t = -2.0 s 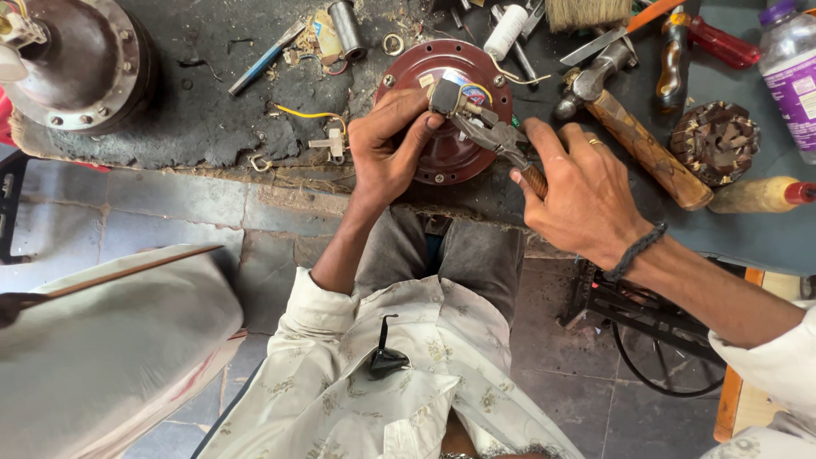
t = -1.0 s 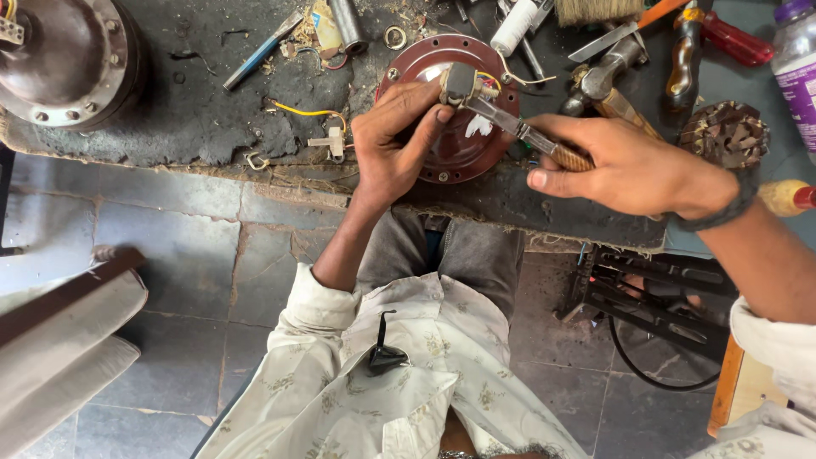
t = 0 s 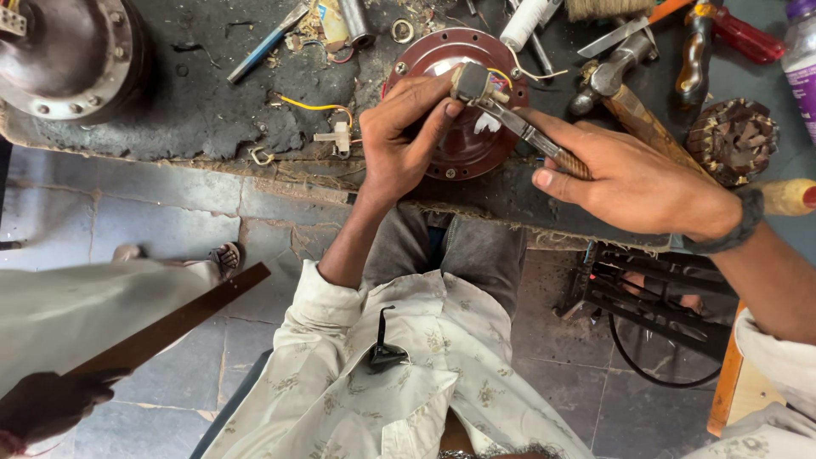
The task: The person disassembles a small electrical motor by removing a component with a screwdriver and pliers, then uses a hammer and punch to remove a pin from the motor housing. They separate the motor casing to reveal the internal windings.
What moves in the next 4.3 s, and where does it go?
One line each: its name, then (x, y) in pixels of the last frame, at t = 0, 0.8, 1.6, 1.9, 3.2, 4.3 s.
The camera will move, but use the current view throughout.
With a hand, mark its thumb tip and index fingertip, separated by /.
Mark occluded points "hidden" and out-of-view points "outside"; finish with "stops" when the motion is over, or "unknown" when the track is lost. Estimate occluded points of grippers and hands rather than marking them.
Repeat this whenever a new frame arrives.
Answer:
brown-handled pliers: (538, 140) (540, 142) (536, 156) (534, 149) (588, 149) (588, 149)
left hand: (456, 104)/(455, 73) (456, 104)/(457, 70) (456, 103)/(455, 73) (454, 102)/(454, 72) (437, 93)/(440, 73) (441, 93)/(443, 76)
right hand: (531, 182)/(524, 108) (544, 187)/(533, 118) (532, 194)/(527, 114) (511, 198)/(499, 111) (475, 95)/(485, 81) (489, 110)/(511, 70)

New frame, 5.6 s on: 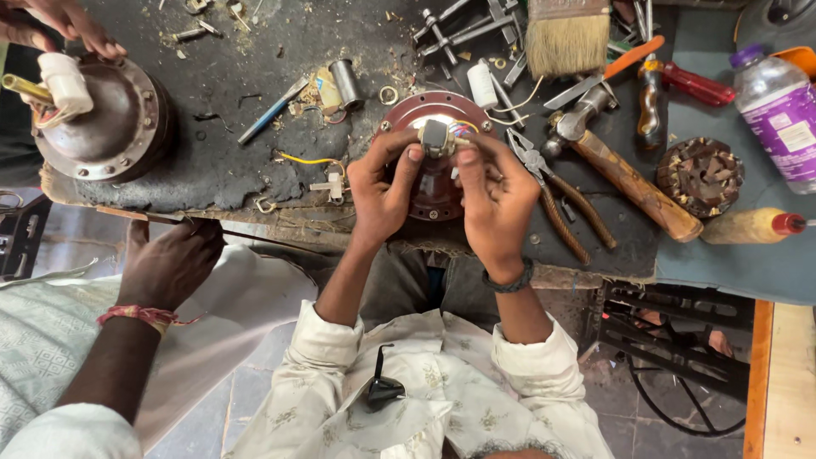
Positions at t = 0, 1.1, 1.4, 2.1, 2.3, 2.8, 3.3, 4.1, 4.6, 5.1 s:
right hand: (463, 153)/(463, 138) (451, 165)/(459, 146) (450, 160)/(454, 139) (455, 166)/(452, 151) (454, 167)/(453, 153) (454, 164)/(457, 145) (455, 152)/(454, 143) (460, 162)/(468, 141) (456, 163)/(461, 149) (458, 163)/(463, 139)

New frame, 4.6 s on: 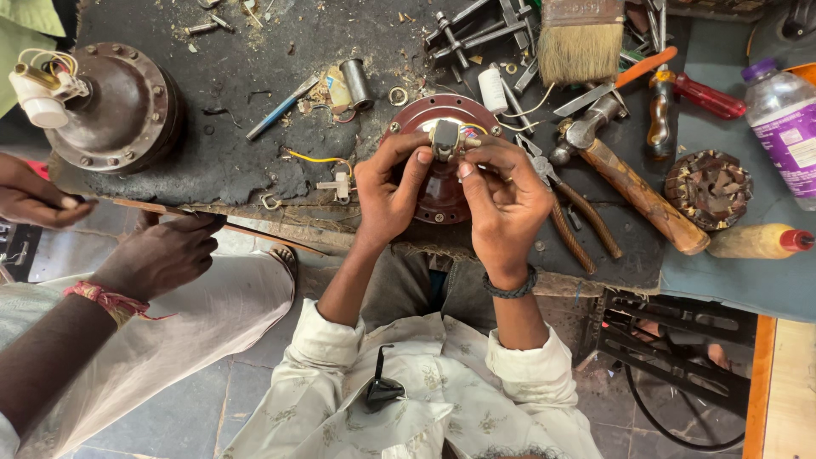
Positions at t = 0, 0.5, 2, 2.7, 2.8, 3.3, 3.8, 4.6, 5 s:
steel shackle bolt: (469, 143) (468, 143) (469, 143) (470, 143) (469, 144) (423, 145) (415, 141) hidden hidden
left hand: (426, 152)/(428, 138) (426, 152)/(428, 138) (426, 152)/(428, 138) (427, 152)/(427, 140) (427, 151)/(427, 140) (413, 148)/(413, 137) (399, 141)/(403, 133) (489, 205)/(500, 193) (456, 158)/(445, 120)
right hand: (467, 166)/(473, 151) (469, 165)/(475, 141) (470, 168)/(477, 145) (466, 165)/(478, 140) (466, 163)/(476, 141) (514, 170)/(525, 156) (508, 180)/(515, 159) (551, 179)/(554, 165) (547, 180)/(547, 166)

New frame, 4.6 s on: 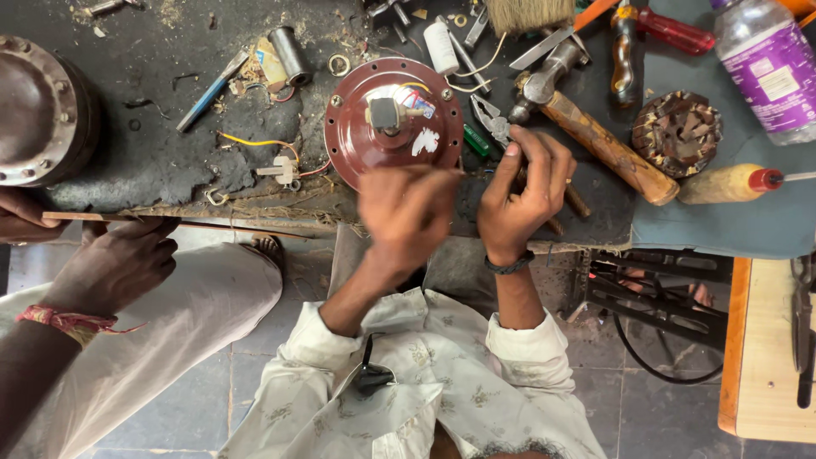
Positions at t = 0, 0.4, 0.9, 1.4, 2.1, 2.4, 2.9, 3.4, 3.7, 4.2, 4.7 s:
metal shackle with grey rubber roller: (384, 115) (389, 110) (392, 117) (396, 120) (303, 109) (295, 119) (273, 122) stops
bunch of red, yellow and blue wires: (417, 97) (417, 97) (417, 97) (417, 97) (417, 97) (417, 97) (417, 97) (361, 144) (363, 128) (388, 148) (392, 164)
left hand: (449, 178)/(456, 166) (407, 130)/(389, 89) (400, 129)/(387, 96) (412, 128)/(395, 97) (326, 110)/(285, 67) (306, 108)/(276, 73) (401, 148)/(401, 99) (405, 139)/(383, 120) (396, 142)/(383, 123) (394, 160)/(377, 150) (403, 182)/(385, 178)
right hand: (513, 144)/(515, 128) (509, 145)/(508, 130) (500, 143)/(501, 126) (495, 142)/(496, 127) (486, 142)/(488, 129) (481, 142)/(484, 131) (480, 143)/(484, 133) (491, 141)/(491, 129) (514, 145)/(516, 130) (505, 147)/(507, 132) (500, 147)/(502, 132)

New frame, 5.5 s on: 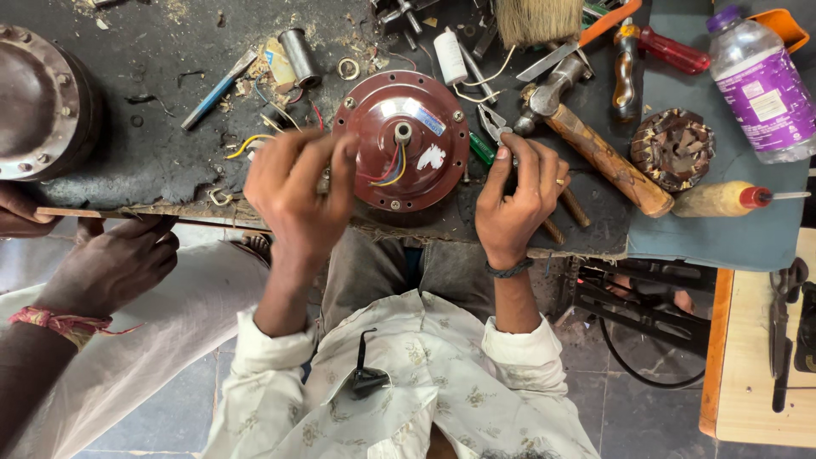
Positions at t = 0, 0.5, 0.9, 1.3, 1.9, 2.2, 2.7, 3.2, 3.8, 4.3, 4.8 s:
green-handled cutting pliers: hidden hidden hidden hidden hidden hidden hidden (653, 43) (536, 201) (525, 170) (502, 165)
bunch of red, yellow and blue wires: (389, 171) (389, 171) (389, 171) (389, 171) hidden hidden hidden hidden hidden (408, 156) (409, 152)
left hand: (351, 140)/(342, 144) (421, 144)/(417, 115) (423, 143)/(410, 126) (417, 150)/(415, 111) (401, 145)/(407, 110) (395, 154)/(409, 114) (397, 151)/(407, 114) (401, 157)/(400, 118) (407, 151)/(395, 141) (419, 159)/(406, 154) (414, 161)/(403, 162)
right hand: (503, 149)/(504, 136) (496, 150)/(498, 136) (491, 151)/(491, 139) (515, 154)/(519, 138) (598, 29)/(601, 30) (599, 24)/(604, 23) (612, 41)/(623, 38) (679, 68)/(703, 67) (518, 183)/(539, 170) (496, 187)/(497, 163) (492, 196)/(488, 160)

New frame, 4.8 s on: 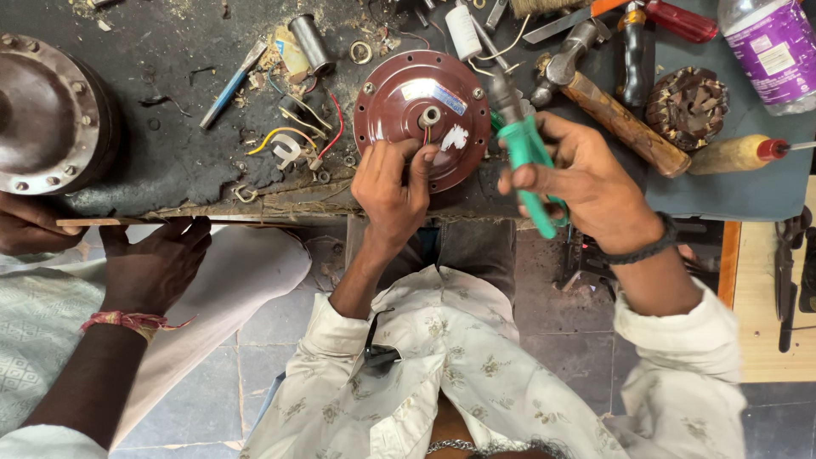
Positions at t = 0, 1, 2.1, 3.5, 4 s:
green-handled cutting pliers: (523, 147) (483, 148) (486, 147) (557, 74) (531, 83)
bunch of red, yellow and blue wires: (427, 138) (424, 141) (424, 144) (363, 64) (363, 64)
left hand: (432, 147)/(420, 148) (428, 148)/(419, 148) (428, 151)/(419, 151) (425, 120)/(429, 68) (434, 129)/(433, 106)
right hand: (515, 179)/(507, 141) (488, 177)/(459, 121) (482, 170)/(515, 173) (541, 117)/(571, 58) (620, 83)/(656, 54)

